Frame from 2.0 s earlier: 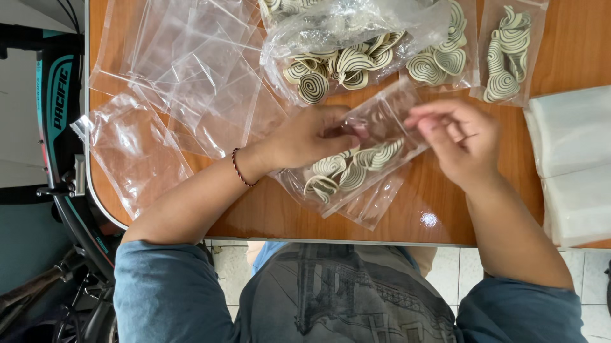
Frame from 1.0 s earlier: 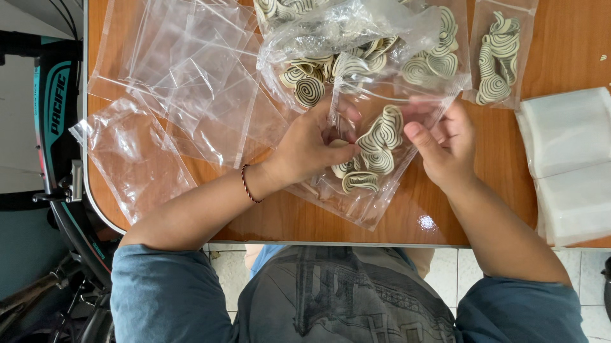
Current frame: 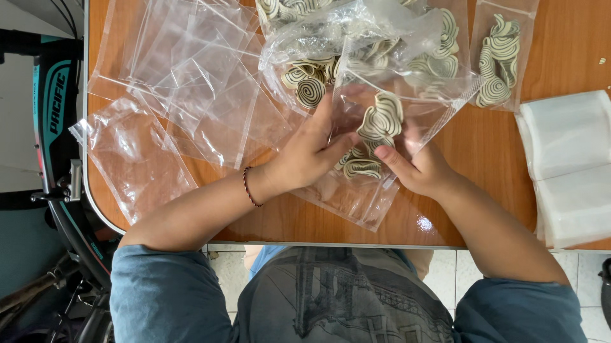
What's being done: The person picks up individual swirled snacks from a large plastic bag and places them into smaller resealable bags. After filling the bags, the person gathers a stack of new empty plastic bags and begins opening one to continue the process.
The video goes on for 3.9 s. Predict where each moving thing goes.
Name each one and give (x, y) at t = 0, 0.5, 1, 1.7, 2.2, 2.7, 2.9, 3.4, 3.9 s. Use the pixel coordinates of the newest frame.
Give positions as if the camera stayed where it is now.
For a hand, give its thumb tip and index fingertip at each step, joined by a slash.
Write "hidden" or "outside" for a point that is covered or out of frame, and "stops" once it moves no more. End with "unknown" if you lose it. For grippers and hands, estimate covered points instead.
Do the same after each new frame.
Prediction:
small clear zip bag of swirled snacks: (387, 124) (384, 121) (344, 156) (337, 149) (338, 150) (337, 153) (338, 154) (337, 150) (343, 146)
round swirled snack: (309, 92) (309, 92) (309, 92) (309, 92) (309, 92) (326, 107) (326, 108) (410, 102) (419, 121)
left hand: (365, 134)/(361, 98) (347, 141)/(346, 82) (332, 153)/(333, 142) (355, 190)/(355, 92) (344, 198)/(361, 108) (343, 197)/(355, 114) (342, 197)/(353, 114) (344, 192)/(358, 104) (344, 191)/(358, 98)
right hand: (377, 146)/(377, 113) (411, 141)/(380, 109) (437, 99)/(423, 85) (392, 120)/(395, 84) (393, 113)/(395, 93) (348, 103)/(348, 88) (343, 102)/(346, 93) (424, 99)/(428, 62) (425, 116)/(414, 108)

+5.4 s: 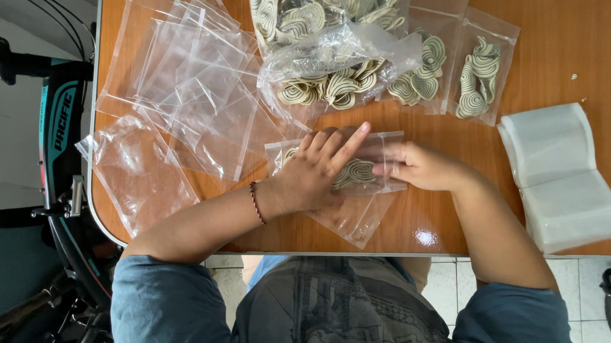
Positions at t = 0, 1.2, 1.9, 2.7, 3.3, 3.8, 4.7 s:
round swirled snack: (360, 171) (353, 164) (349, 161) hidden hidden hidden hidden
curved swirled snack: hidden hidden hidden hidden hidden (408, 136) (356, 142)
left hand: (336, 197)/(363, 127) (338, 201)/(359, 121) (337, 203)/(363, 125) (344, 204)/(359, 124) (340, 203)/(346, 116) (346, 200)/(347, 116) (337, 166)/(339, 94)
right hand: (371, 167)/(355, 154) (372, 165)/(370, 153) (372, 169)/(362, 162) (402, 125)/(401, 117) (350, 94)/(348, 78) (421, 141)/(418, 136) (369, 145)/(373, 134)

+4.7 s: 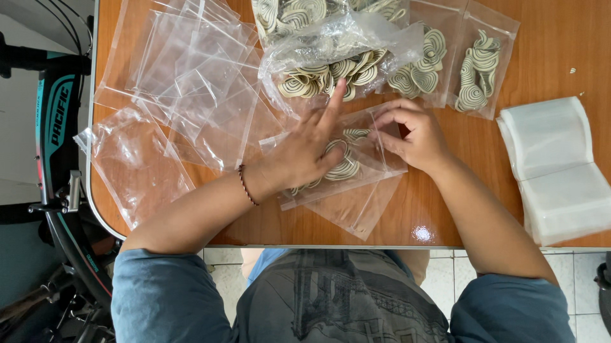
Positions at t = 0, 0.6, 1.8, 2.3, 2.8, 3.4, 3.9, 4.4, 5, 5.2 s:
small clear zip bag of swirled snacks: (335, 155) (332, 171) (337, 171) (334, 173) (335, 173) (334, 173) (336, 167) (330, 161) (326, 170) (326, 169)
curved swirled snack: (356, 134) (344, 143) (345, 147) (338, 151) (333, 149) (330, 151) (330, 145) (317, 154) hidden hidden
left hand: (338, 158)/(340, 85) (331, 151)/(339, 131) (337, 167)/(350, 126) (338, 168)/(355, 128) (338, 167)/(354, 126) (340, 169)/(355, 128) (337, 163)/(341, 139) (344, 147)/(333, 143) (337, 159)/(333, 147) (338, 158)/(335, 147)
right hand: (369, 137)/(373, 127) (362, 143)/(366, 135) (360, 148)/(363, 136) (355, 152)/(357, 144) (356, 152)/(352, 143) (359, 156)/(346, 147) (382, 134)/(377, 132) (384, 105)/(379, 102) (379, 103)/(361, 90) (379, 100)/(363, 86)

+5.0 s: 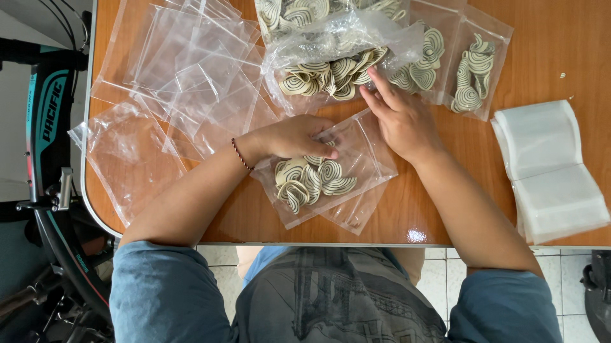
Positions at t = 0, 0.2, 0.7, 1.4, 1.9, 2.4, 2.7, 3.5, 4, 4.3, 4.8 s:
oval swirled snack: (362, 76) (362, 77) (357, 86) (390, 98) (386, 109) (377, 117) (376, 121) (367, 123) (365, 127) (361, 139) (350, 138)
left hand: (338, 157)/(334, 146) (339, 157)/(335, 146) (339, 156)/(336, 144) (339, 155)/(340, 135) (339, 152)/(342, 134) (339, 151)/(341, 136) (341, 155)/(342, 140) (342, 153)/(343, 138) (342, 152)/(341, 137) (342, 155)/(340, 144) (338, 156)/(336, 144)
right hand: (379, 103)/(362, 90) (379, 100)/(363, 86) (382, 103)/(365, 95) (404, 93)/(406, 89) (395, 101)/(396, 94) (390, 114)/(384, 97) (385, 119)/(382, 100) (379, 121)/(379, 109) (383, 124)/(383, 116) (375, 135)/(379, 125) (366, 133)/(371, 129)

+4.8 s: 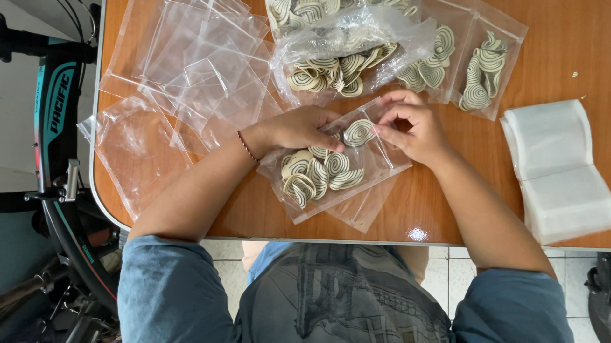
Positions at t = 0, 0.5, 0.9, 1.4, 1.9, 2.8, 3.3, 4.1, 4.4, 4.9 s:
right hand: (374, 129)/(380, 125) (368, 144)/(373, 133) (366, 140)/(369, 134) (364, 144)/(368, 138) (365, 144)/(366, 135) (370, 133)/(371, 128) stops

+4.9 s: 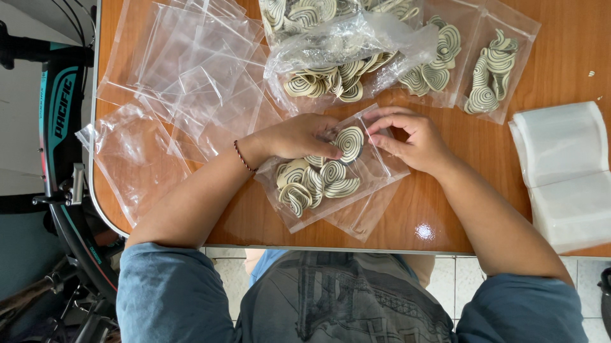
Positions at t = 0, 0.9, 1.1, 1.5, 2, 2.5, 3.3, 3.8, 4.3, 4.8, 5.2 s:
small clear zip bag of swirled snacks: (331, 169) (330, 170) (330, 170) (330, 170) (335, 166) (335, 171) (331, 171) (328, 176) (328, 174) (328, 180) (329, 183)
oval swirled snack: (348, 144) (348, 144) (348, 143) (350, 146) (352, 142) (355, 164) (348, 162) (347, 165) (348, 163) (349, 165) (350, 168)
left hand: (345, 155)/(341, 143) (342, 158)/(345, 144) (340, 157)/(342, 143) (339, 140)/(337, 144) (340, 136)/(339, 144) (345, 140)/(349, 145) (347, 150)/(343, 141) (346, 150)/(339, 138) (345, 150)/(347, 138) (348, 154)/(345, 139) (359, 156)/(357, 140)
right hand: (368, 139)/(367, 132) (392, 106)/(371, 97) (382, 109)/(371, 100) (382, 134)/(382, 126) (385, 144)/(389, 136) (371, 152)/(372, 143) (385, 114)/(379, 107) (364, 111)/(357, 100) (329, 96)/(323, 69) (328, 89)/(324, 67) (363, 87)/(354, 82)

